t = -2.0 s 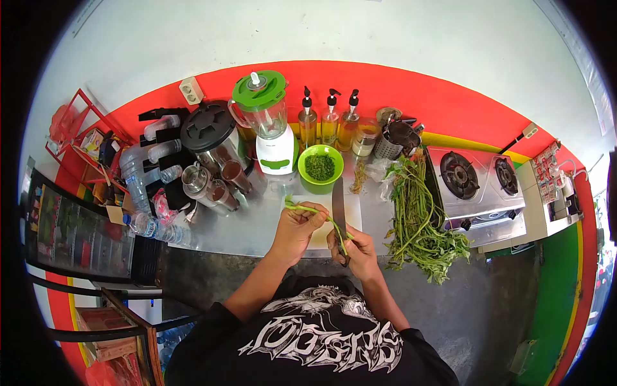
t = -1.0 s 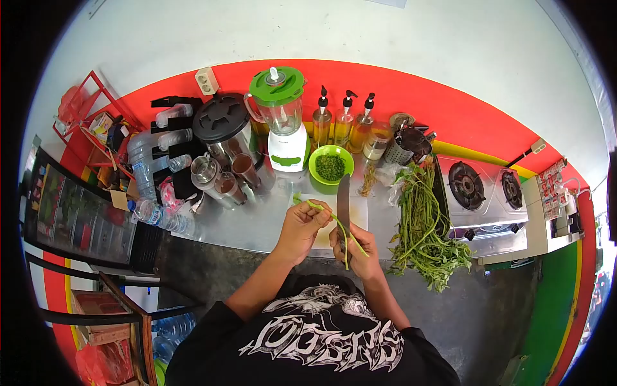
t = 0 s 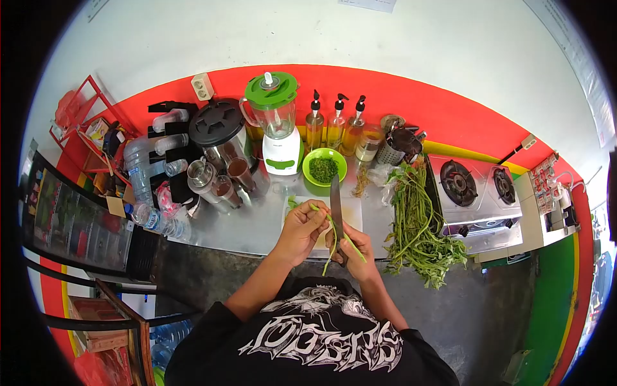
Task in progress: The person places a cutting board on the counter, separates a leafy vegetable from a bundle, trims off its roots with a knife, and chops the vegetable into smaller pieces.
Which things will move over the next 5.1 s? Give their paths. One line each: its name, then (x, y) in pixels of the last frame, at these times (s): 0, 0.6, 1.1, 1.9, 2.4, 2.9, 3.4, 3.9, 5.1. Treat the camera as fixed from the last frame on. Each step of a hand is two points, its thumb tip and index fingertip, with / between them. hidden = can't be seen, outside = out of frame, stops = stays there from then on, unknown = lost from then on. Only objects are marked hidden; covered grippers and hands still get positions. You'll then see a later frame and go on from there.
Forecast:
kitchen knife: (335, 210) (335, 211) (331, 211) (323, 207) (322, 204) (318, 202) (314, 202) (313, 203) (340, 186)
leafy green vegetable stem: (329, 219) (328, 222) (325, 220) (321, 216) (319, 213) (317, 215) (311, 215) (309, 218) (271, 249)
left hand: (322, 212)/(325, 212) (319, 215)/(326, 215) (322, 218)/(326, 218) (317, 211)/(319, 208) (316, 210)/(318, 208) (314, 211)/(316, 209) (304, 208)/(309, 206) (302, 212)/(308, 209) (275, 235)/(278, 239)
right hand: (341, 240)/(332, 216) (341, 239)/(331, 218) (335, 239)/(327, 215) (331, 235)/(323, 211) (329, 232)/(321, 208) (328, 230)/(319, 207) (324, 232)/(313, 209) (323, 234)/(310, 211) (342, 205)/(348, 193)

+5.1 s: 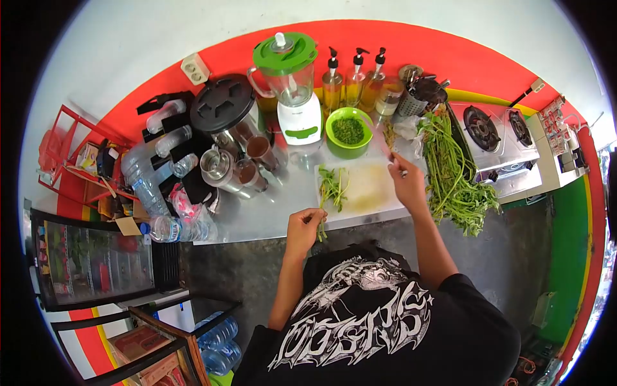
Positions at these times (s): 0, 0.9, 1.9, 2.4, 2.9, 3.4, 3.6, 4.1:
kitchen knife: (383, 146) (378, 173) (382, 182) (381, 194) (384, 193) (382, 191) stops
leafy green vegetable stem: (321, 229) (333, 192) (366, 190) (377, 193) stops
left hand: (322, 212)/(326, 216) (335, 187)/(337, 189) (366, 195)/(364, 190) (375, 193)/(378, 191) stops
right hand: (389, 166)/(392, 152) (382, 195)/(383, 180) (384, 206)/(386, 190) (386, 211)/(391, 210) (388, 215)/(395, 216) (386, 213)/(393, 212) (385, 209)/(392, 209) (382, 209)/(390, 208)

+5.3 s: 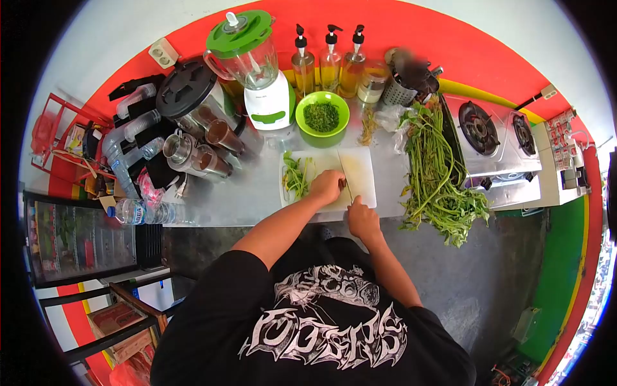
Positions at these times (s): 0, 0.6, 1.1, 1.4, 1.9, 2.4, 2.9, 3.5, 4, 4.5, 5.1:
leafy green vegetable stem: (343, 183) (343, 185) (341, 191) (342, 191) (340, 193) stops

